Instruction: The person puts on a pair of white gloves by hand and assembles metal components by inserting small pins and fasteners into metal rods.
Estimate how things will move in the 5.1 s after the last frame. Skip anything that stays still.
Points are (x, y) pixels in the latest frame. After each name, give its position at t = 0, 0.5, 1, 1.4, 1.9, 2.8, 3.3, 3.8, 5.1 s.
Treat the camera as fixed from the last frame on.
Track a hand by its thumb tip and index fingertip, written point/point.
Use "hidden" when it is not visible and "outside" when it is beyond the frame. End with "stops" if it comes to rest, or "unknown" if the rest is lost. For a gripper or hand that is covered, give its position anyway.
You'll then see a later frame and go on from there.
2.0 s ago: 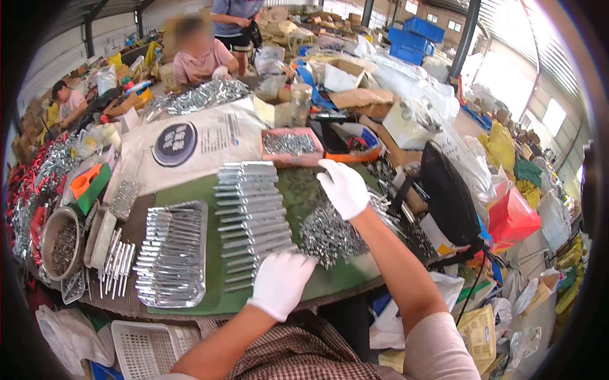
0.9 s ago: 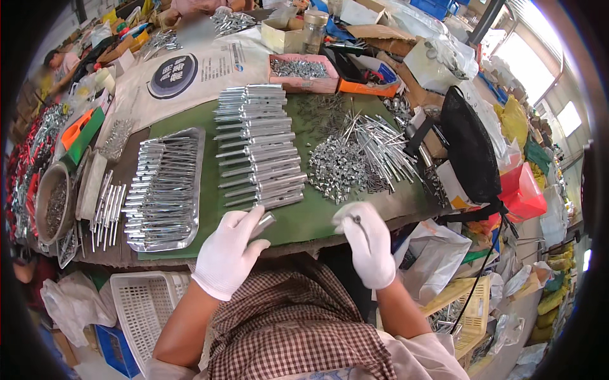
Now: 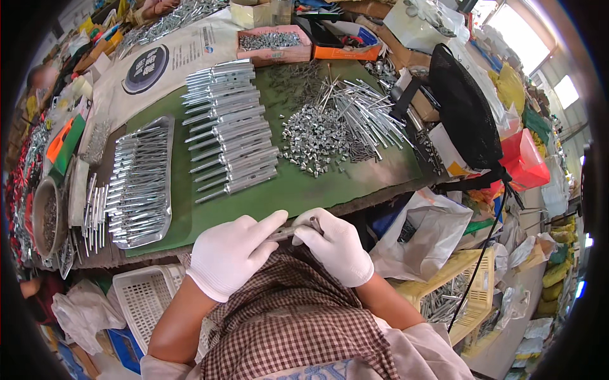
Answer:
silver metal rod with sleeve: (266, 237) (268, 237) (277, 224) (274, 225) (279, 224) (274, 228) (272, 228) (307, 222) hidden
small dark metal punch tool: (315, 224) (320, 224) (363, 175) (322, 208) (343, 172) (325, 209) (348, 176) hidden (362, 221)
left hand: (268, 247)/(274, 220) (269, 242)/(278, 227) (289, 226)/(291, 216) (292, 224)/(292, 216) (293, 226)/(294, 218) (296, 228)/(300, 211) (299, 225)/(302, 210) (315, 214)/(307, 212) (192, 304)/(187, 302)
right hand: (297, 231)/(295, 225) (304, 227)/(303, 217) (351, 181)/(356, 173) (314, 212)/(318, 206) (335, 175)/(345, 174) (319, 213)/(323, 209) (359, 151)/(346, 189) (369, 166)/(355, 200) (367, 205)/(347, 209)

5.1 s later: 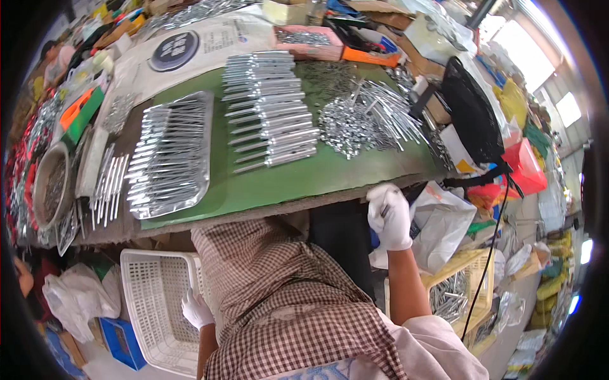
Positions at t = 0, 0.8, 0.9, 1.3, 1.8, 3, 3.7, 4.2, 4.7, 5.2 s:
silver metal rod with sleeve: (276, 161) (276, 161) (276, 161) (276, 161) (276, 161) (281, 165) (314, 178) (314, 180) (297, 185) (296, 183)
small dark metal punch tool: (385, 208) hidden hidden hidden hidden (369, 202) (351, 179) (357, 179) (339, 146) (334, 143)
left hand: (196, 294)/(191, 293) (205, 256)/(201, 247) (215, 269)/(197, 259) (207, 310)/(207, 310) (225, 263)/(213, 246) (289, 178)/(287, 164) (307, 202)/(317, 169) (311, 193)/(325, 177) (306, 191)/(311, 183) (308, 190)/(312, 181)
right hand: (391, 193)/(372, 197) (379, 216)/(375, 217) (381, 225)/(377, 226) (386, 205)/(383, 210) (332, 231)/(337, 229) (356, 203)/(356, 200) (345, 177)/(328, 180) (343, 179)/(341, 190) (339, 153)/(343, 146) (343, 149)/(345, 145)

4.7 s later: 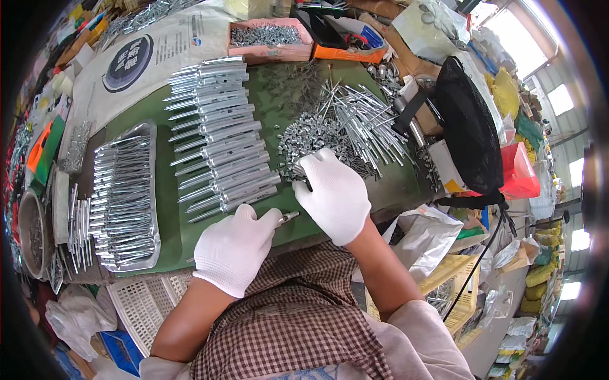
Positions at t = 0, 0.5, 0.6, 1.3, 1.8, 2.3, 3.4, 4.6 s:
silver metal rod with sleeve: (249, 236) (248, 234) (248, 234) (245, 238) (262, 240) (262, 238) (264, 240) (133, 326)
small dark metal punch tool: (302, 174) (297, 169) (304, 166) (293, 218) (355, 180) (347, 193) (353, 194) hidden
left hand: (265, 230)/(270, 222) (267, 230)/(271, 220) (269, 229)/(273, 219) (267, 231)/(269, 220) (279, 235)/(284, 226) (279, 235)/(284, 226) (285, 239)/(291, 220) (153, 308)/(145, 304)
right hand: (302, 182)/(306, 174) (307, 176)/(310, 170) (308, 173)/(310, 165) (289, 220)/(292, 214) (343, 181)/(345, 176) (340, 195)/(343, 189) (352, 180)/(331, 200) (339, 175)/(334, 177)

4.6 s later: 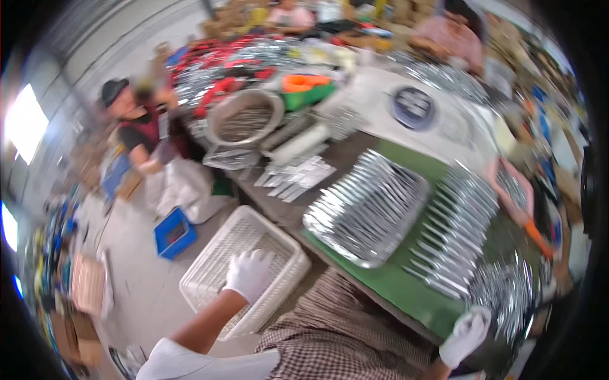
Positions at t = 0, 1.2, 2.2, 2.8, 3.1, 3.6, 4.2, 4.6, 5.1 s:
silver metal rod with sleeve: (434, 284) (427, 286) (154, 147) (296, 176) (301, 186) stops
silver metal rod with sleeve: (428, 280) (428, 280) (428, 280) (428, 280) (428, 280) (414, 290) (418, 311) (412, 308) (420, 313)
small dark metal punch tool: hidden hidden hidden hidden (465, 323) (464, 326) (459, 327) (455, 328) (450, 328)
left hand: (277, 272)/(273, 263) (436, 280)/(439, 273) (158, 147)/(153, 143) (288, 174)/(291, 164) (389, 273)/(401, 265) (420, 303)/(425, 293) (424, 323)/(427, 312) (415, 315)/(435, 311) (416, 316)/(434, 310)
right hand: (476, 311)/(473, 310) (470, 306)/(468, 298) (466, 309)/(464, 301) (454, 312)/(454, 306) (460, 314)/(462, 303) (457, 320)/(457, 314) (456, 323)/(446, 315) (439, 320)/(436, 317) (438, 323)/(440, 317)

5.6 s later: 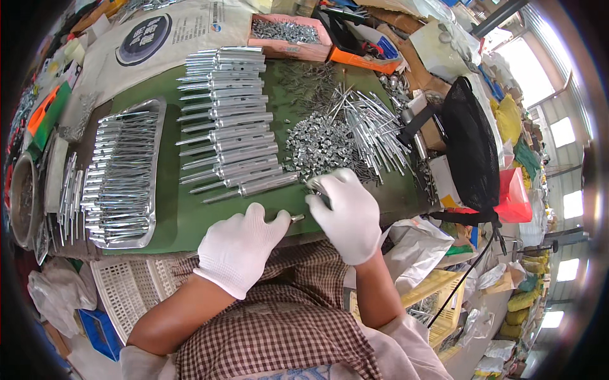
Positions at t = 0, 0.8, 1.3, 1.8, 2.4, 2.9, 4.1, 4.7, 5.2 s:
silver metal rod with sleeve: (253, 234) (250, 233) (249, 230) (265, 230) (269, 231) (247, 232) (254, 228) (238, 230) (267, 226)
small dark metal punch tool: (319, 192) (335, 221) (332, 200) (347, 207) (326, 219) (319, 210) (342, 186) (297, 211) (313, 236)
left hand: (263, 234)/(276, 219) (269, 232)/(273, 221) (271, 229)/(274, 222) (276, 241)/(291, 215) (281, 237)/(295, 212) (265, 233)/(272, 217) (266, 230)/(273, 218) (267, 229)/(267, 219) (280, 235)/(288, 219)
right hand: (316, 198)/(317, 186) (322, 216)/(321, 206) (327, 202)/(329, 194) (342, 211)/(345, 208) (317, 218)/(321, 216) (306, 213)/(311, 205) (339, 189)/(344, 183) (290, 218)/(294, 206) (345, 239)/(346, 237)

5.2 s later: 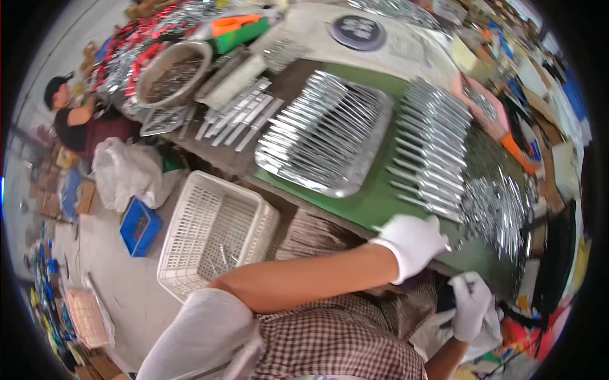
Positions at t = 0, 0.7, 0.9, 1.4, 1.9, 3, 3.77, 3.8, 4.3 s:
silver metal rod with sleeve: (414, 238) (406, 225) (404, 221) (401, 225) (394, 231) (401, 240) (402, 239) (402, 239) (398, 243)
small dark metal punch tool: (432, 267) (421, 296) (409, 297) (373, 299) (467, 246) (445, 255) (469, 239) (476, 242) hidden
left hand: (419, 250)/(429, 241) (418, 233)/(424, 224) (417, 230)/(425, 220) (412, 236)/(420, 228) (406, 240)/(416, 233) (418, 249)/(426, 241) (411, 247)/(428, 236) (412, 247)/(429, 236) (413, 249)/(423, 237)
right hand: (455, 280)/(455, 280) (408, 301)/(419, 290) (402, 303)/(403, 298) (373, 300)/(373, 295) (463, 244)/(466, 236) (441, 253)/(444, 247) (459, 237)/(458, 236) (473, 234)/(463, 238) (477, 238)/(450, 257)

